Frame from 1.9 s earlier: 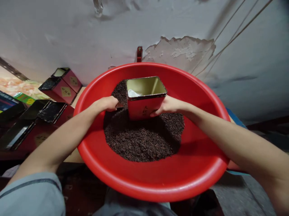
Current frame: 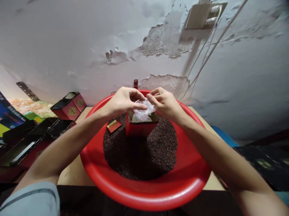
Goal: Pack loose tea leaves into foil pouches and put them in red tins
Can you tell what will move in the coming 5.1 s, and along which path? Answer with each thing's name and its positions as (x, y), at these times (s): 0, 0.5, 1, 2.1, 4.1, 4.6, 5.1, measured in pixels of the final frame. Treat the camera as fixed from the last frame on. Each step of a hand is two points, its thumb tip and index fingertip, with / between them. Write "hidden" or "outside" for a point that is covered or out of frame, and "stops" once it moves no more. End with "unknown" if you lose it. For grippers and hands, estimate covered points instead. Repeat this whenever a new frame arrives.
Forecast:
red tea tin: (141, 126) (141, 126) (141, 126) (141, 126) (127, 123) (129, 121) (125, 120)
translucent plastic liner pouch: (143, 110) (145, 113) (137, 112) (133, 117) (148, 122) (151, 121) (143, 118)
left hand: (147, 106)/(144, 102) (125, 113)/(133, 110) (123, 118)/(132, 110) (120, 102)/(123, 100) (134, 132)/(143, 117) (133, 132)/(144, 119) (128, 129)/(139, 116)
right hand: (146, 98)/(148, 107) (164, 115)/(151, 110) (151, 122)/(141, 108) (154, 101)/(144, 97) unknown

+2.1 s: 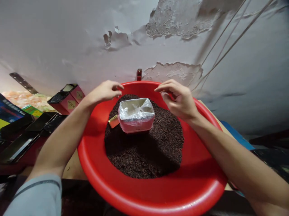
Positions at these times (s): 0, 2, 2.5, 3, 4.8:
red tea tin: (136, 120) (141, 121) (144, 120) (141, 118) (141, 118)
translucent plastic liner pouch: (136, 113) (153, 118) (156, 117) (147, 114) (141, 115)
left hand: (121, 96)/(125, 92) (136, 128)/(147, 112) (136, 128)/(148, 114) (130, 126)/(143, 111) (133, 106)/(135, 97)

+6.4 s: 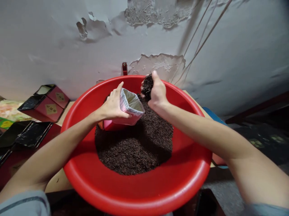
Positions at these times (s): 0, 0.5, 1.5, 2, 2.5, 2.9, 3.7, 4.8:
red tea tin: (124, 114) (122, 114) (117, 111) (116, 111) (117, 112) (115, 113) (117, 111) (117, 111)
translucent plastic liner pouch: (131, 105) (129, 105) (123, 102) (124, 101) (124, 103) (123, 102) (124, 102) (125, 102)
handful of dark tea leaves: (147, 87) (135, 94) hidden hidden (144, 84) (128, 84) hidden (145, 100)
left hand: (131, 118)/(125, 81) (131, 117)/(125, 81) (122, 113)/(118, 80) (121, 112)/(119, 80) (121, 111)/(120, 81) stops
right hand: (158, 65)/(145, 75) (140, 71)/(134, 83) (132, 120)/(135, 115) (132, 120)/(134, 114) (142, 72)/(141, 80) (132, 62)/(124, 71) (139, 61)/(120, 77) (143, 88)/(144, 98)

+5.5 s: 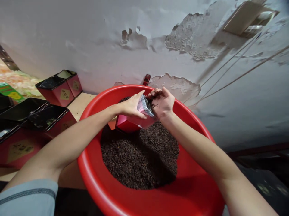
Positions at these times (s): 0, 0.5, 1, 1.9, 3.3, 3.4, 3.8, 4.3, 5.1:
left hand: (145, 120)/(144, 90) (142, 118)/(147, 89) (143, 119)/(145, 89) (143, 120)/(146, 89) (142, 117)/(142, 88) (142, 115)/(141, 88) (142, 119)/(144, 89) stops
right hand: (165, 84)/(155, 93) (157, 111)/(156, 109) (152, 123)/(153, 124) (160, 86)/(155, 92) (164, 98)/(159, 96) (164, 106)/(162, 103) (146, 128)/(152, 129) (153, 112)/(156, 120) (160, 82)/(159, 90)

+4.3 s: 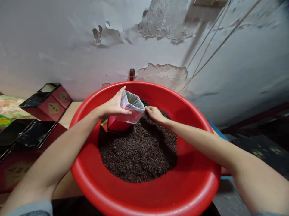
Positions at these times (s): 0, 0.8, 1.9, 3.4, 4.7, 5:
right hand: (143, 106)/(147, 113) (140, 75)/(140, 84) (144, 113)/(142, 109) (139, 74)/(137, 82) (147, 116)/(146, 115) (142, 119)/(145, 122)

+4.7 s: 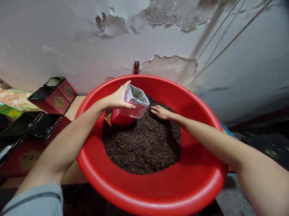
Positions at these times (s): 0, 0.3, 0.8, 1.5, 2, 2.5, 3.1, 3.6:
handful of dark tea leaves: hidden hidden hidden (139, 84) hidden hidden hidden (151, 87)
left hand: (133, 109)/(133, 80) (132, 110)/(131, 80) (132, 109)/(132, 79) (131, 107)/(130, 78) (132, 108)/(130, 78) stops
right hand: (151, 111)/(150, 109) (146, 114)/(148, 117) (145, 109)/(149, 116) (143, 70)/(141, 74) (149, 61)/(134, 70) (146, 112)/(147, 108) (142, 112)/(145, 117) (151, 68)/(149, 82)

